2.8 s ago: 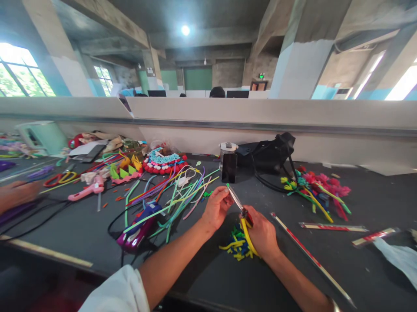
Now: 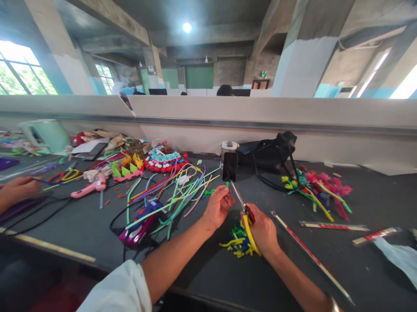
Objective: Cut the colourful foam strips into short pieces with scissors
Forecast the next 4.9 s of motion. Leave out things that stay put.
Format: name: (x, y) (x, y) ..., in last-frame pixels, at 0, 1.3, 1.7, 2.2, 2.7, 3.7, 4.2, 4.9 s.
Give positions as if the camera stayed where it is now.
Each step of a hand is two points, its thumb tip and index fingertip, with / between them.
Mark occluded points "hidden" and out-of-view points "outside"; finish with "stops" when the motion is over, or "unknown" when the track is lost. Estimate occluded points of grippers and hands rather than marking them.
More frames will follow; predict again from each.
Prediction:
yellow-handled scissors: (245, 214) (259, 209) (260, 209) (259, 209) (255, 211) (242, 217) stops
short green strip piece: hidden hidden hidden hidden (237, 194) (228, 185) stops
left hand: (229, 190)/(227, 190) (246, 209)/(244, 212) (246, 214)/(246, 216) (244, 210)/(244, 213) (237, 199)/(236, 201) (230, 189)/(227, 194) stops
right hand: (245, 214)/(244, 208) (250, 207)/(252, 200) (250, 208)/(252, 201) (251, 209)/(251, 200) (248, 209)/(249, 203) (245, 219)/(241, 212) stops

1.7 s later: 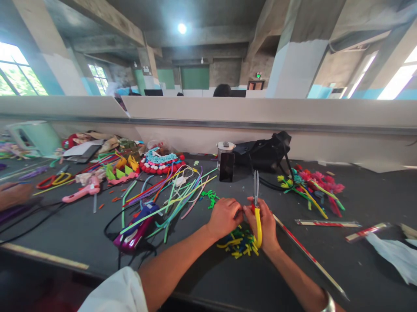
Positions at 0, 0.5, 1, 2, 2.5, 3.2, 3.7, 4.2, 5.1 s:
yellow-handled scissors: (257, 209) (256, 209) (252, 211) (239, 218) stops
short green strip piece: hidden hidden (234, 194) (225, 186) stops
left hand: (243, 214)/(243, 216) (241, 211)/(241, 213) (234, 200)/(233, 201) (226, 190)/(224, 195) stops
right hand: (247, 208)/(249, 201) (248, 209)/(247, 200) (245, 209)/(246, 203) (243, 219)/(238, 212) stops

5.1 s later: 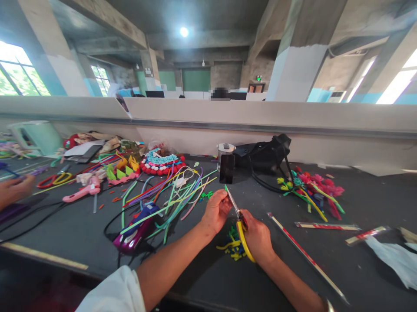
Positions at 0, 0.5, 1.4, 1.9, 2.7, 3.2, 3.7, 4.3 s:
yellow-handled scissors: (239, 220) (254, 213) (257, 210) (255, 211) (240, 218) stops
short green strip piece: (225, 188) (238, 200) hidden hidden hidden hidden hidden hidden
left hand: (227, 193)/(225, 198) (237, 205)/(236, 205) (241, 214)/(241, 216) (241, 216)/(240, 218) (227, 193)/(224, 198) stops
right hand: (243, 222)/(238, 216) (245, 211)/(247, 206) (248, 210)/(249, 202) (246, 211)/(248, 202) (242, 220)/(238, 211) (243, 220)/(238, 213) stops

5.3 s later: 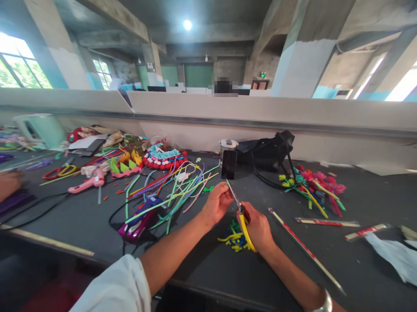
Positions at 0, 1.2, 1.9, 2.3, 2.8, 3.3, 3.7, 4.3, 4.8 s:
yellow-handled scissors: (241, 214) (242, 214) (251, 209) (260, 204) (261, 204) (259, 205) (243, 212) stops
short green strip piece: hidden hidden hidden hidden hidden (241, 196) (228, 182) stops
left hand: (229, 187)/(227, 189) (228, 187)/(226, 190) (233, 191)/(232, 191) (244, 207)/(244, 210) (243, 206)/(244, 209) (240, 200)/(239, 200) (230, 187)/(228, 191) stops
right hand: (241, 212)/(238, 209) (240, 214)/(238, 212) (243, 207)/(244, 203) (248, 203)/(251, 196) (249, 203)/(252, 196) (248, 203)/(250, 197) (242, 212)/(240, 205) (242, 213)/(239, 206) (241, 211)/(239, 208)

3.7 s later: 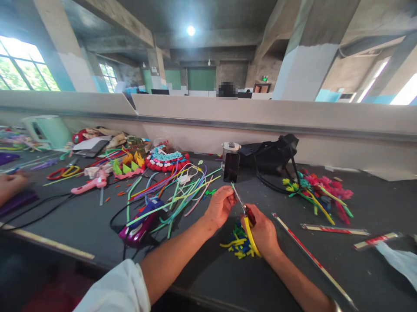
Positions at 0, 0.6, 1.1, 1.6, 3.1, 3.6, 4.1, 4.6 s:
yellow-handled scissors: (246, 217) (245, 217) (246, 216) (259, 211) (264, 210) (247, 214) (244, 215) (244, 217)
short green strip piece: (232, 185) (232, 186) (232, 186) (242, 196) hidden hidden hidden hidden
left hand: (233, 191)/(232, 195) (233, 191)/(231, 194) (232, 190)/(230, 195) (241, 200)/(240, 200) (248, 212)/(246, 214) (231, 193)/(230, 194) (231, 189)/(230, 193) (232, 189)/(230, 193)
right hand: (245, 216)/(244, 209) (246, 218)/(243, 211) (245, 216)/(243, 213) (250, 209)/(251, 204) (253, 208)/(255, 200) (247, 214)/(247, 207) (247, 217)/(244, 208) (247, 218)/(244, 210)

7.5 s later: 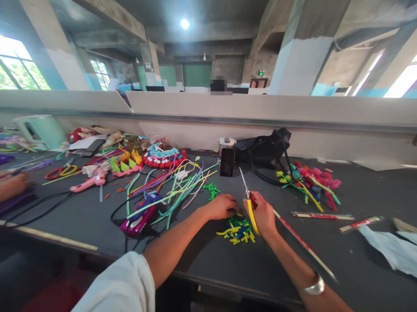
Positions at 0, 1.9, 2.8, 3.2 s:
yellow-handled scissors: (249, 200) hidden (239, 205) (239, 206)
short yellow strip piece: hidden (237, 209) (223, 178) (224, 178)
left hand: (235, 214)/(240, 216) (241, 203)/(240, 205) (224, 182)/(224, 183) (224, 182)/(224, 183)

